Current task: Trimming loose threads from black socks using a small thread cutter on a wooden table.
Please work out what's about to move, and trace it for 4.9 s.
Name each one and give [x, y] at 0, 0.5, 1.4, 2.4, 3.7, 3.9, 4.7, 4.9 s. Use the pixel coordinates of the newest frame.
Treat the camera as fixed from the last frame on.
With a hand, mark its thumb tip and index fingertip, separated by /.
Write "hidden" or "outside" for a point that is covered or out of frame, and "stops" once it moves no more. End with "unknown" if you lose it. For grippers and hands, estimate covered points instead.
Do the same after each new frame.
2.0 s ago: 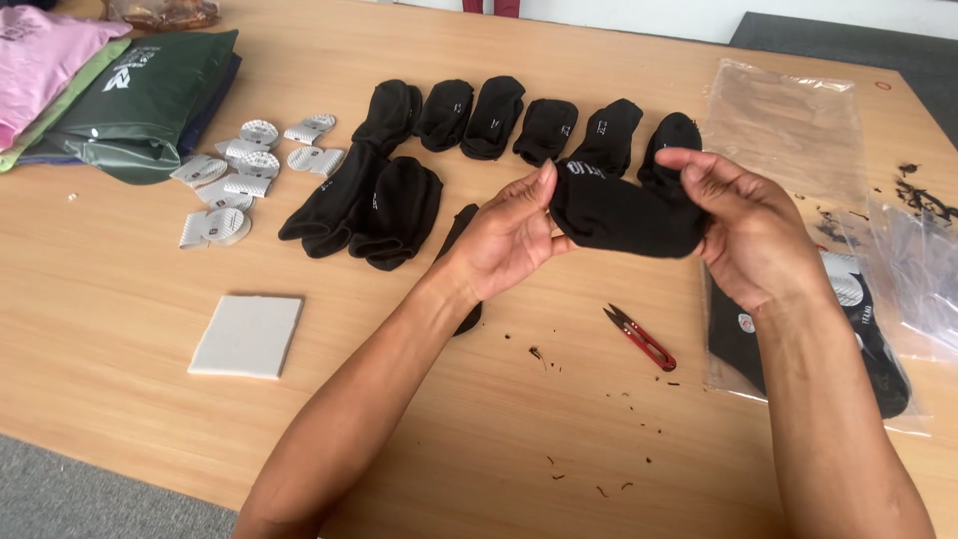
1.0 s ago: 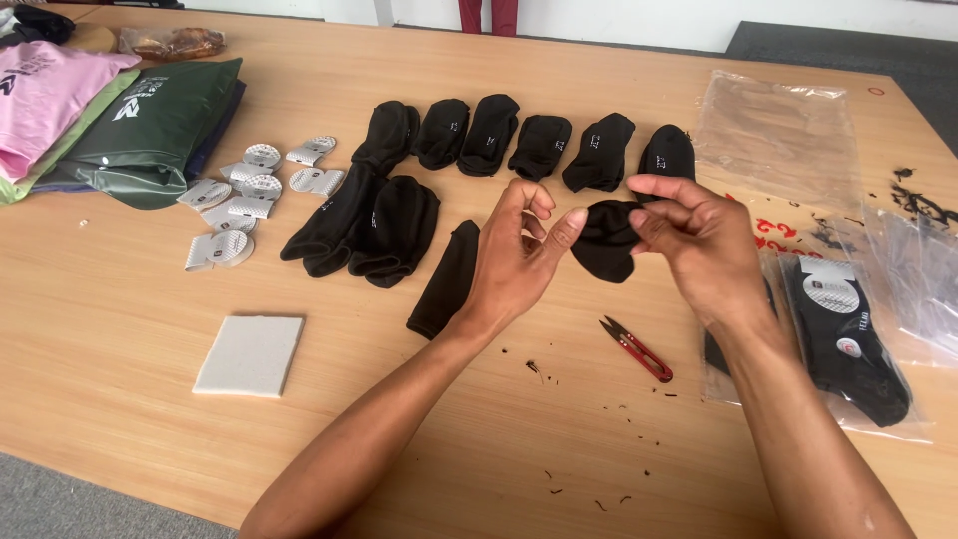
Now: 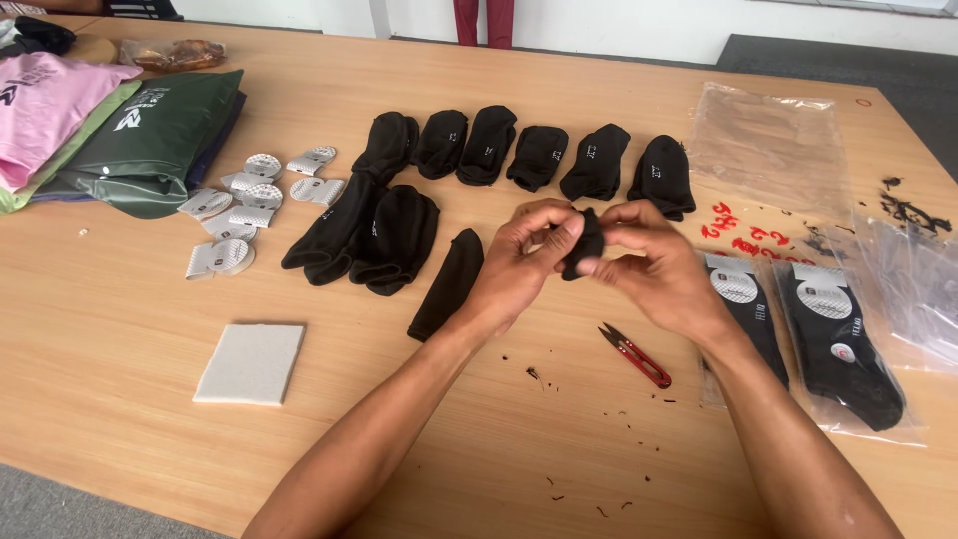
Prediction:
black ankle sock: [584, 244] [595, 192] [596, 244] [662, 243] [619, 284] [593, 289] stops
left hand: [576, 219]/[581, 223] [496, 184]/[503, 189] [500, 230]/[463, 236] [559, 231]/[569, 218] [587, 268]/[588, 276] [548, 257]/[542, 262] [554, 305]/[547, 269] [574, 309]/[563, 264]
right hand: [580, 268]/[579, 240] [685, 214]/[687, 202] [674, 248]/[709, 251] [708, 236]/[708, 194] [672, 193]/[654, 228] [662, 231]/[663, 272] [636, 298]/[646, 266] [616, 314]/[627, 260]

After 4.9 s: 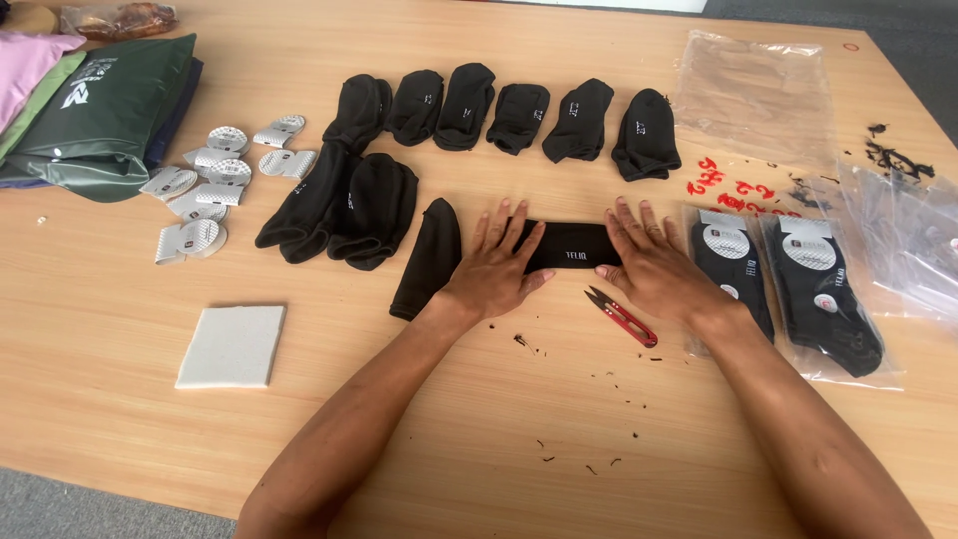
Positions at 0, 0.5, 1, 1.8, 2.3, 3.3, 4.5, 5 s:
black ankle sock: [428, 258] [428, 258] [428, 258] [438, 257] [487, 227] [545, 202] [622, 272] [613, 259]
red thread cutter: [621, 317] [621, 317] [621, 317] [622, 317] [615, 319] [646, 231] [725, 194] [706, 206]
left hand: [555, 270]/[543, 225] [572, 316]/[566, 261] [578, 304]/[569, 249] [444, 312]/[449, 300] [448, 146]/[476, 128] [471, 142]/[492, 129] [612, 237]/[585, 200] [628, 235]/[603, 185]
right hand: [598, 272]/[607, 218] [596, 267]/[593, 235] [601, 266]/[596, 238] [609, 325]/[625, 312] [604, 316]/[623, 296] [608, 238]/[618, 247] [658, 206]/[659, 171] [650, 214]/[658, 189]

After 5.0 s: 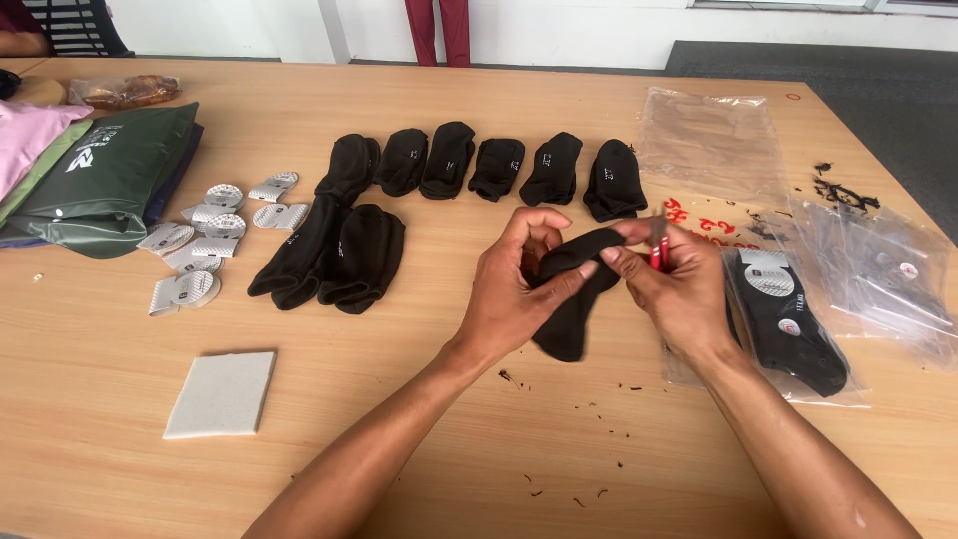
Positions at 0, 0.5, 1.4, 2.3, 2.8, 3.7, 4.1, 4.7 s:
black ankle sock: [570, 292] [581, 308] [563, 327] [561, 332] stops
red thread cutter: [657, 243] [653, 234] [630, 273] [628, 276] [628, 277] [635, 278] [631, 280] [639, 281]
left hand: [589, 271]/[564, 227] [577, 251]/[580, 259] [571, 246]/[572, 266] [576, 253]/[577, 272] stops
right hand: [612, 252]/[616, 229] [611, 258]/[610, 223] [610, 273]/[623, 289] [610, 274]/[627, 298] [611, 275]/[630, 301] [614, 277]/[633, 298] [610, 282]/[631, 302] [615, 273]/[638, 303]

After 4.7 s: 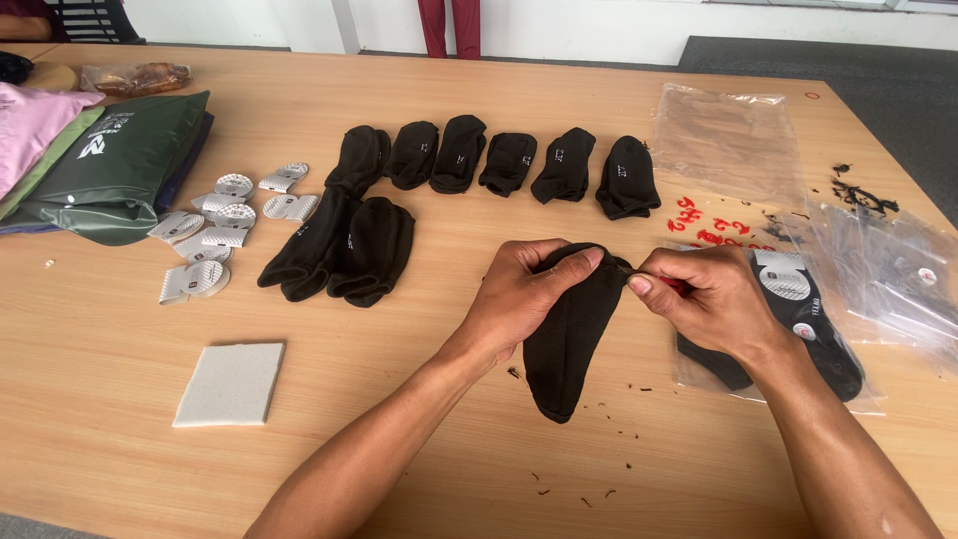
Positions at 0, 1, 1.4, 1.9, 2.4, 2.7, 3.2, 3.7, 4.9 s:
black ankle sock: [570, 329] [571, 331] [569, 331] [569, 333] [570, 332] [572, 334] [569, 330] [570, 332] [562, 352]
left hand: [593, 253]/[590, 272] [596, 253]/[593, 272] [594, 254]/[591, 272] [597, 254]/[594, 273] [599, 250]/[596, 270] [602, 251]/[599, 271] [595, 253]/[594, 271] [601, 253]/[602, 274] [612, 289]/[604, 284]
right hand: [634, 271]/[656, 302] [630, 273]/[654, 303] [629, 281]/[653, 302] [633, 271]/[655, 302] [628, 278]/[651, 305] [629, 280]/[651, 304] [641, 275]/[661, 303] [639, 269]/[658, 302] [619, 269]/[623, 249]

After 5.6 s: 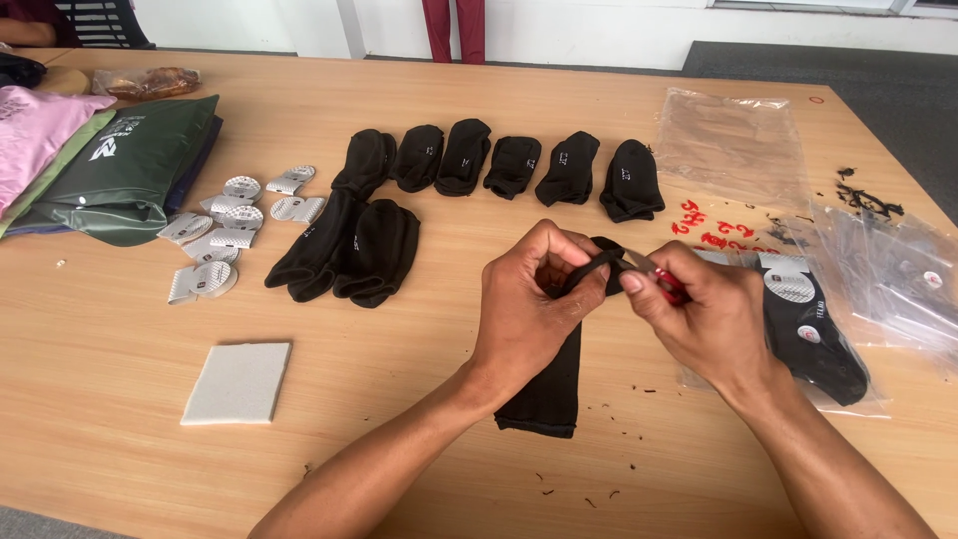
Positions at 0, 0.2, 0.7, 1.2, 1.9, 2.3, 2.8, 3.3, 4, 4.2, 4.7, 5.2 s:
black ankle sock: [555, 359] [557, 366] [555, 366] [558, 371] [558, 367] [556, 368] [554, 371] [560, 366] [571, 290] [518, 238] [484, 217] [493, 211]
red thread cutter: [659, 277] [656, 281] [658, 279] [656, 279] [654, 282] [674, 272] [661, 281] [676, 266] [732, 250] [698, 258] [593, 283] [638, 257]
left hand: [604, 275]/[591, 271] [606, 280]/[595, 277] [605, 279]/[595, 277] [614, 282]/[598, 281] [603, 278]/[593, 284] [596, 285]/[586, 286] [596, 275]/[595, 282] [592, 272]/[588, 279] [556, 217]/[540, 223] [467, 172]/[460, 192] [418, 172]/[437, 169] [452, 163]/[452, 132]
right hand: [630, 270]/[647, 284] [632, 272]/[647, 288] [634, 274]/[651, 288] [633, 272]/[650, 286] [632, 275]/[650, 291] [650, 268]/[668, 281] [641, 269]/[656, 296] [652, 258]/[661, 282] [692, 258]/[681, 281] [666, 258]/[660, 298] [532, 290]/[585, 293] [576, 265]/[623, 283]

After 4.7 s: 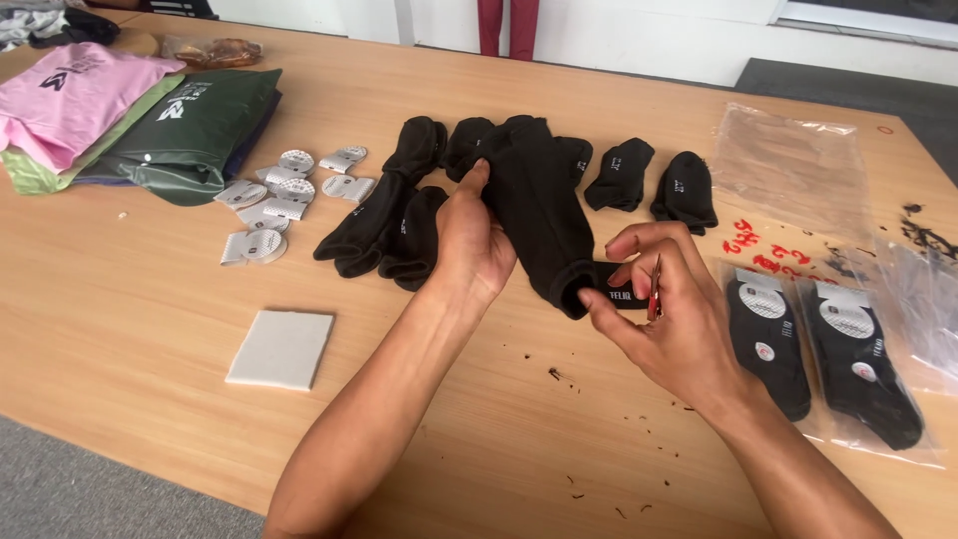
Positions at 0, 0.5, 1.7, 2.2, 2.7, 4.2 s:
black ankle sock: [539, 214] [554, 208] [635, 291] [640, 286] [588, 264] [617, 296]
red thread cutter: [654, 292] [707, 270] [787, 244] [791, 226] [778, 237] [777, 244]
left hand: [480, 162]/[496, 162] [521, 155]/[523, 125] [638, 274]/[643, 243] [602, 275]/[620, 253] [597, 244]/[599, 202] [651, 259]/[649, 248]
right hand: [588, 292]/[645, 300] [637, 271]/[688, 295] [703, 240]/[747, 261] [707, 235]/[769, 239] [708, 228]/[749, 248] [691, 259]/[749, 256]

